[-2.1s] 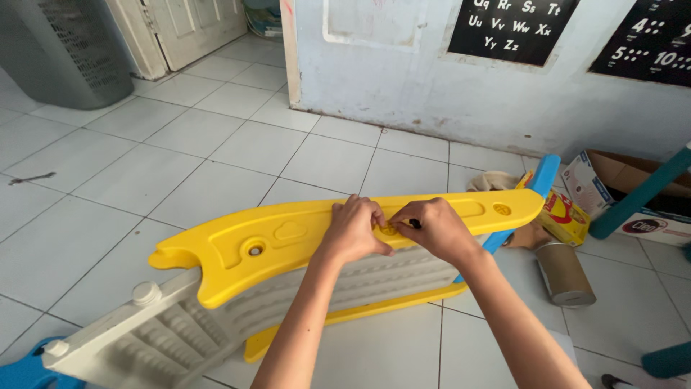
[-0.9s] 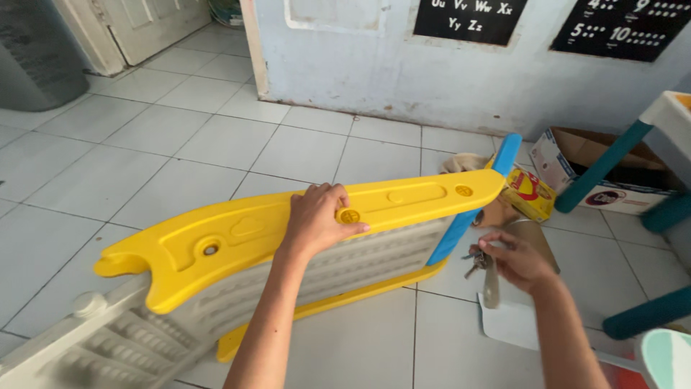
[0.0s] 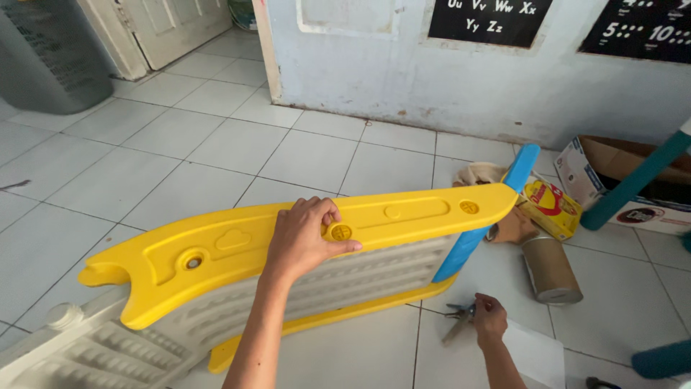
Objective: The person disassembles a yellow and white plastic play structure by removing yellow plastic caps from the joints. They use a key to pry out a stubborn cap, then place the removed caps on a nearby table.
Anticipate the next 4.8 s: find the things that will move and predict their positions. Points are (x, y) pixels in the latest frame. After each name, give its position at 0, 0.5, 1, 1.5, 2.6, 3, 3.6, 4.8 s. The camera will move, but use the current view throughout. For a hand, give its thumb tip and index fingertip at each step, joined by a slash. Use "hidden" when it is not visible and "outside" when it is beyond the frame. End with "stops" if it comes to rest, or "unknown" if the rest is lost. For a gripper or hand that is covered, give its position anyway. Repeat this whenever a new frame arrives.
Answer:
bunch of keys: (461, 319) (450, 332) stops
left hand: (358, 249)/(332, 225) (356, 252)/(330, 231) (349, 260)/(340, 231) (345, 260)/(336, 232) (346, 265)/(336, 244) (344, 260)/(340, 229) (345, 262)/(337, 236) (344, 259)/(342, 232)
right hand: (480, 298)/(477, 293) (534, 265)/(540, 267) (366, 231)/(374, 223) (352, 239)/(360, 231) (360, 238)/(348, 230) (361, 233)/(355, 227) (358, 241)/(364, 234) (370, 243)/(357, 237)

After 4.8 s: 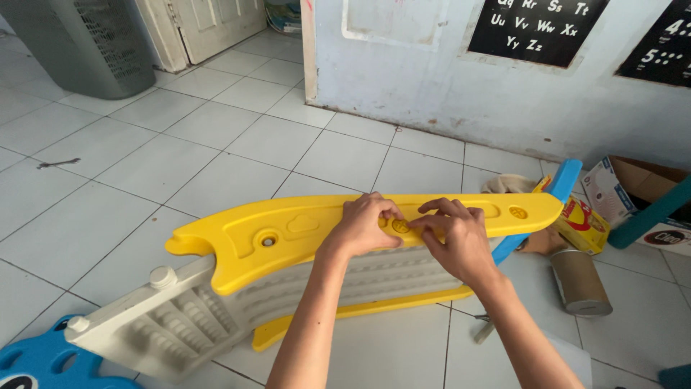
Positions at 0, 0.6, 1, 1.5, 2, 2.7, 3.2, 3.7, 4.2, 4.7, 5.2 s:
yellow plastic cap: (401, 226) (402, 228) (399, 224) (399, 226) (400, 226) (397, 224) (399, 225) (401, 225) (401, 224) (421, 214) (441, 199)
left hand: (399, 247)/(396, 223) (399, 247)/(393, 222) (398, 246)/(398, 223) (399, 247)/(393, 223) (397, 247)/(389, 220) (398, 246)/(385, 212) (400, 247)/(385, 212) (399, 247)/(382, 213) (399, 248)/(383, 214) (400, 247)/(386, 216) (401, 245)/(390, 222)
right hand: (425, 234)/(413, 227) (413, 223)/(410, 218) (405, 227)/(415, 218) (406, 226)/(408, 219) (408, 217)/(408, 212) (405, 226)/(414, 213) (404, 226)/(407, 209) (411, 233)/(397, 210) (404, 232)/(395, 210) (414, 224)/(407, 211) (450, 205)/(444, 193)

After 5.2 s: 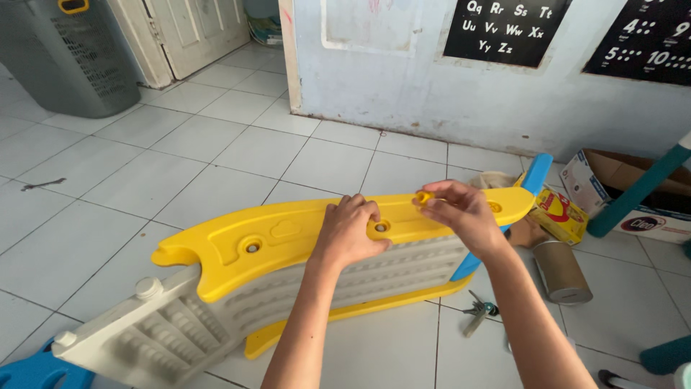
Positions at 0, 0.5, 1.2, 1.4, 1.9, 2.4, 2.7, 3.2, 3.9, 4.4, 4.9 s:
yellow plastic cap: (422, 198) (487, 220) outside outside outside outside stops
yellow plastic cap: (494, 206) (494, 206) (494, 206) (494, 206) (494, 206) (494, 206) (494, 206) (494, 206) (471, 188) stops
left hand: (385, 244)/(374, 222) (429, 227)/(423, 220) (623, 336)/(618, 322) outside outside outside (610, 292)/(600, 271) (427, 197)/(426, 186) (455, 192)/(451, 180) (454, 191)/(450, 182) (453, 195)/(453, 186)
right hand: (431, 203)/(425, 191) (496, 229)/(490, 210) outside outside outside outside outside (557, 224)/(553, 216) (476, 193)/(480, 190) (474, 195)/(471, 186) (476, 197)/(468, 189)

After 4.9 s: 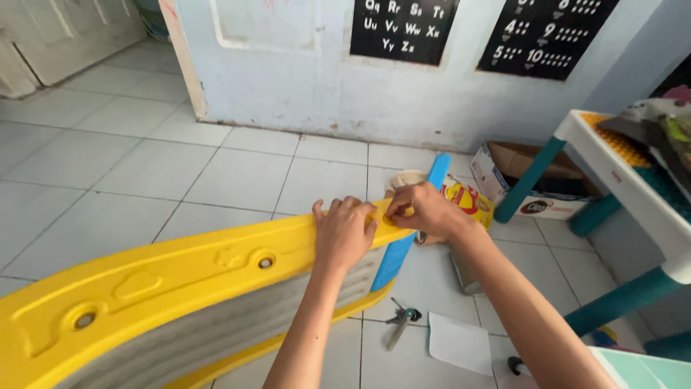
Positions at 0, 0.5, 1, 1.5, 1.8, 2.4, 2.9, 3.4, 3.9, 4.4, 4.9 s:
right hand: (398, 222)/(390, 214) (399, 222)/(396, 215) (394, 228)/(392, 219) (400, 219)/(397, 215) (405, 216)/(402, 205) (398, 224)/(400, 218) (394, 224)/(393, 217) (404, 212)/(397, 203) (401, 238)/(393, 221) (408, 235)/(386, 220) (407, 239)/(395, 224)

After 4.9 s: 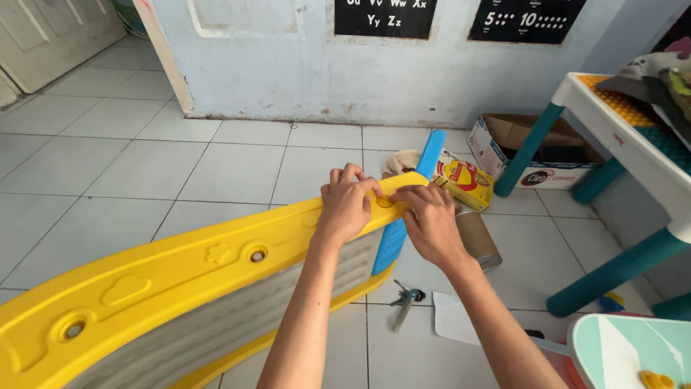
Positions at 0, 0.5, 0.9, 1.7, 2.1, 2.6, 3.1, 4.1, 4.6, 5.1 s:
left hand: (365, 202)/(379, 196) (364, 204)/(377, 199) (363, 204)/(379, 194) (365, 203)/(375, 198) (365, 204)/(372, 193) (361, 198)/(367, 184) (359, 198)/(368, 186) stops
right hand: (409, 214)/(397, 200) (410, 206)/(391, 190) (406, 212)/(393, 198) (408, 214)/(397, 199) (395, 205)/(390, 190) (383, 202)/(384, 193) (386, 199)/(392, 187) (386, 205)/(387, 195) stops

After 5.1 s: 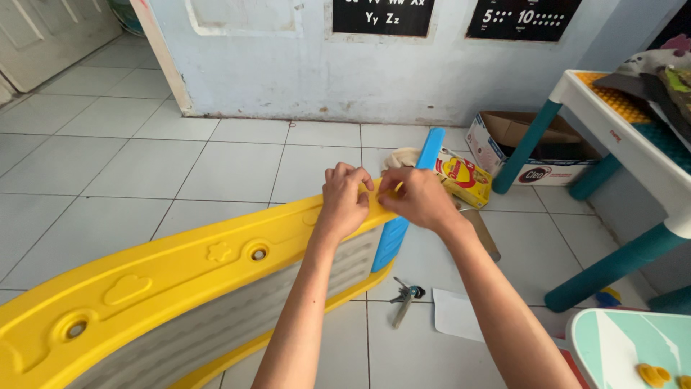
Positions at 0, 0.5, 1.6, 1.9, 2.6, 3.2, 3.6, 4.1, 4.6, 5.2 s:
yellow plastic cap: (385, 198) (438, 205) outside (689, 338) (676, 339) (676, 339) hidden hidden hidden hidden
left hand: (362, 197)/(370, 186) (372, 191)/(363, 178) (652, 379)/(648, 363) (669, 383)/(672, 358) (630, 323)/(628, 305) (378, 226)/(370, 205) (278, 299)/(238, 237) (267, 299)/(242, 234) (277, 314)/(238, 238) outside
right hand: (385, 200)/(387, 187) (449, 203)/(442, 194) outside outside (688, 311)/outside (462, 216)/(461, 208) (412, 210)/(408, 212) (362, 229)/(359, 229) (294, 293)/(295, 226) (232, 367)/(186, 271)

